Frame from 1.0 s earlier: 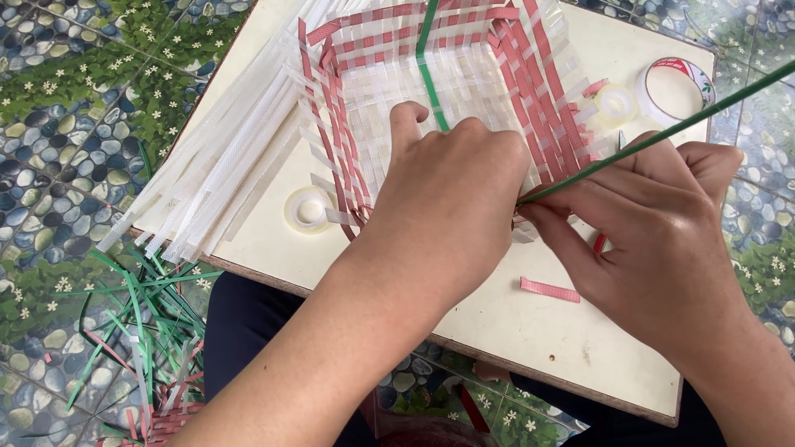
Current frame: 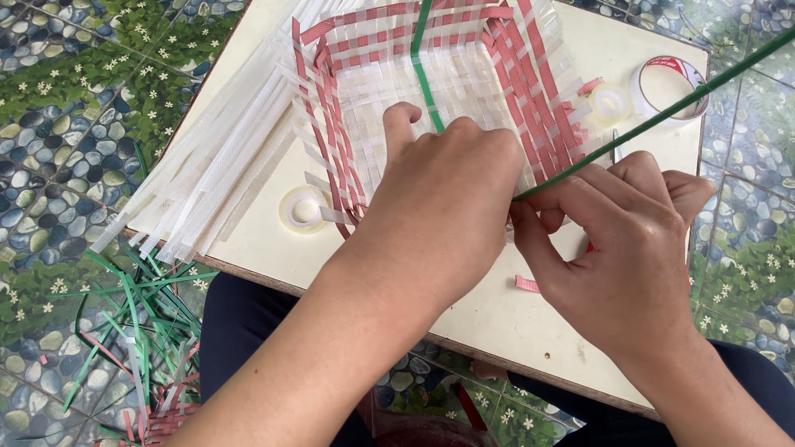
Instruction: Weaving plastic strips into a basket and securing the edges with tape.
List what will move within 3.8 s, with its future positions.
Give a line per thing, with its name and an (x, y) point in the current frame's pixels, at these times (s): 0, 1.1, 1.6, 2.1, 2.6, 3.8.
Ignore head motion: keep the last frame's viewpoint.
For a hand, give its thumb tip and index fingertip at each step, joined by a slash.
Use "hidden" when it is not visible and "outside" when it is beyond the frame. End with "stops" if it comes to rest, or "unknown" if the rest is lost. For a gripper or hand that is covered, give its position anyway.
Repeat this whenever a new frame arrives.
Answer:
pink and white woven basket: (422, 106) (437, 109) (441, 110) (436, 102) (441, 101) (442, 115)
long green plastic strip: (532, 191) (528, 192) (522, 198) (520, 201) (525, 217) (514, 210)
left hand: (468, 197)/(488, 211) (470, 205)/(489, 237) (496, 196)/(509, 196) (466, 232)/(469, 236) (442, 221)/(462, 243) (422, 237)/(413, 263)
right hand: (532, 203)/(546, 244) (536, 207)/(528, 217) (584, 208)/(559, 199) (506, 236)/(508, 216) (510, 223)/(507, 213) (571, 256)/(576, 186)

